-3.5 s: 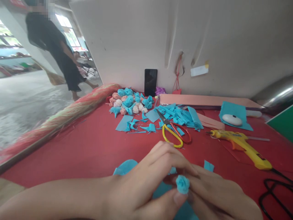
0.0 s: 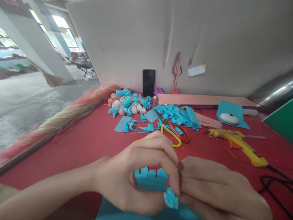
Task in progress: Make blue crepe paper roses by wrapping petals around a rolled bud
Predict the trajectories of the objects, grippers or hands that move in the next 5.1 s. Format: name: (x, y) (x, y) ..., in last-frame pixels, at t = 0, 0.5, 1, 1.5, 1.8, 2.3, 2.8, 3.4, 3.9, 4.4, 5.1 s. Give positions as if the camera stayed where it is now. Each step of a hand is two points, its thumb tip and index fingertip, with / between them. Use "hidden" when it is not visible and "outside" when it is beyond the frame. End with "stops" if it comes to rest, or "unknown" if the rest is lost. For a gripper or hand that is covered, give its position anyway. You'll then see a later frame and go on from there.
small blue crepe paper rose: (171, 198) (171, 190) (174, 153) (173, 145) (172, 145) (175, 145) (173, 162) (168, 167) (177, 161) (181, 160) (174, 158)
blue crepe paper petal: (171, 170) (171, 170) (171, 170) (172, 167) (167, 159) (167, 154) (165, 142) (163, 144) hidden hidden hidden
left hand: (173, 195)/(175, 195) (172, 189)/(176, 190) (162, 160)/(164, 159) (170, 169)/(170, 165) (167, 160)/(170, 158) (170, 150)/(169, 151) (171, 147)/(169, 140) (160, 147)/(170, 124) (164, 139)/(168, 141) (168, 144)/(168, 140) (165, 148)/(171, 151)
right hand: (175, 193)/(170, 197) (178, 186)/(180, 191) (177, 155)/(179, 161) (176, 148)/(177, 155) (175, 147)/(177, 154) (176, 148)/(180, 155) (177, 156)/(175, 163) (173, 161)/(169, 167) (177, 160)/(176, 160) (179, 159)/(181, 160) (178, 159)/(181, 167)

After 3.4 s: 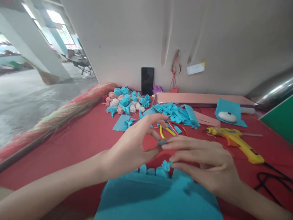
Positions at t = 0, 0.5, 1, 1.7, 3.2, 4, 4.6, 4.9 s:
small blue crepe paper rose: (167, 166) (176, 160) (180, 158) (173, 157) (163, 171) (168, 169) (171, 167) (169, 164)
blue crepe paper petal: (162, 142) (166, 137) (167, 135) (172, 148) hidden hidden hidden hidden
left hand: (158, 145)/(169, 122) (163, 138)/(167, 140) (167, 143)/(167, 138) (163, 147)/(170, 149) (163, 175)/(173, 175) (171, 171)/(175, 175) (159, 147)/(166, 167) (157, 142)/(174, 165)
right hand: (172, 159)/(168, 166) (176, 159)/(176, 159) (178, 158)/(180, 159) (177, 157)/(180, 166) (196, 191)/(168, 181) (189, 179)/(173, 183) (169, 165)/(174, 175) (167, 165)/(176, 174)

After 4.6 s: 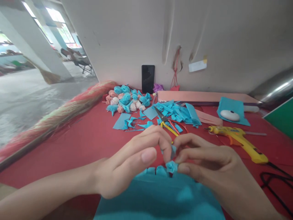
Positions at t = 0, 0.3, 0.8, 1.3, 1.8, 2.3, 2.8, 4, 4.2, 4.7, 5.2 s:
small blue crepe paper rose: (172, 167) (169, 163) (167, 166) (172, 170) (174, 163) (173, 161) (174, 163) (176, 158) (176, 160) (175, 165) (175, 165)
blue crepe paper petal: (172, 150) (168, 152) (167, 153) (176, 158) (178, 157) (178, 157) (180, 159) hidden hidden hidden hidden
left hand: (159, 146)/(166, 166) (157, 141)/(175, 165) (167, 155)/(174, 155) (174, 162)/(178, 163) (175, 169)/(181, 164) (176, 168)/(177, 163) (176, 169)/(177, 166) (177, 165)/(177, 165) (177, 168)/(174, 169) (176, 172)/(169, 174) (176, 175)/(171, 173)
right hand: (170, 165)/(174, 175) (167, 165)/(177, 174) (168, 167)/(174, 175) (176, 169)/(179, 174) (173, 164)/(180, 172) (173, 161)/(179, 170) (173, 163)/(181, 155) (176, 160)/(177, 170) (176, 162)/(179, 171) (166, 184)/(179, 173) (170, 173)/(176, 177)

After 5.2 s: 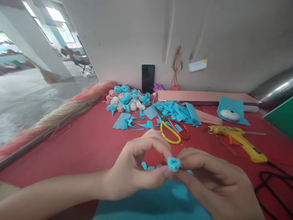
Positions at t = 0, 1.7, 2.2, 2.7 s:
small blue crepe paper rose: (174, 164) (160, 174) stops
left hand: (176, 174)/(170, 172) (156, 183)/(166, 187) (155, 179)/(166, 182) (157, 179)/(165, 180)
right hand: (170, 171)/(175, 176) (170, 180)/(163, 190) (165, 181)/(167, 198) (177, 180)/(169, 191)

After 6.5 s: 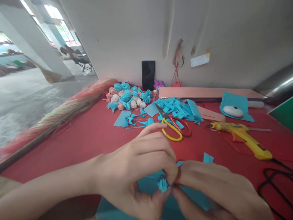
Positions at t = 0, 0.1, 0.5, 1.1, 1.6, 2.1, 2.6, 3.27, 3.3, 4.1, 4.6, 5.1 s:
small blue crepe paper rose: (163, 184) (162, 183) (160, 191) hidden hidden hidden hidden (158, 169) (158, 169) (161, 169) (180, 149) (178, 157)
left hand: (161, 185)/(169, 188) (160, 184)/(168, 186) (166, 179)/(168, 194) (159, 177)/(171, 194) (157, 175)/(153, 191) (159, 174)/(157, 187) (158, 163)/(167, 170) (157, 165)/(163, 166) (157, 165)/(163, 166) (157, 162)/(164, 167) (169, 153)/(170, 152) (163, 153)/(163, 158)

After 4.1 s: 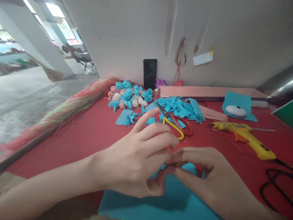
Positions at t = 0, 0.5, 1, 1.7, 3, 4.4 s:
small blue crepe paper rose: (163, 167) (182, 147) (180, 155) (180, 161) (181, 191) (162, 143)
left hand: (159, 161)/(166, 165) (171, 151)/(173, 150) (165, 151)/(165, 156) (163, 155)/(163, 167) (173, 167)/(178, 185) (144, 162)/(155, 166)
right hand: (171, 167)/(160, 172) (177, 156)/(176, 159) (175, 165)/(175, 175) (174, 172)/(176, 183) (201, 183)/(179, 170) (171, 144)/(167, 145)

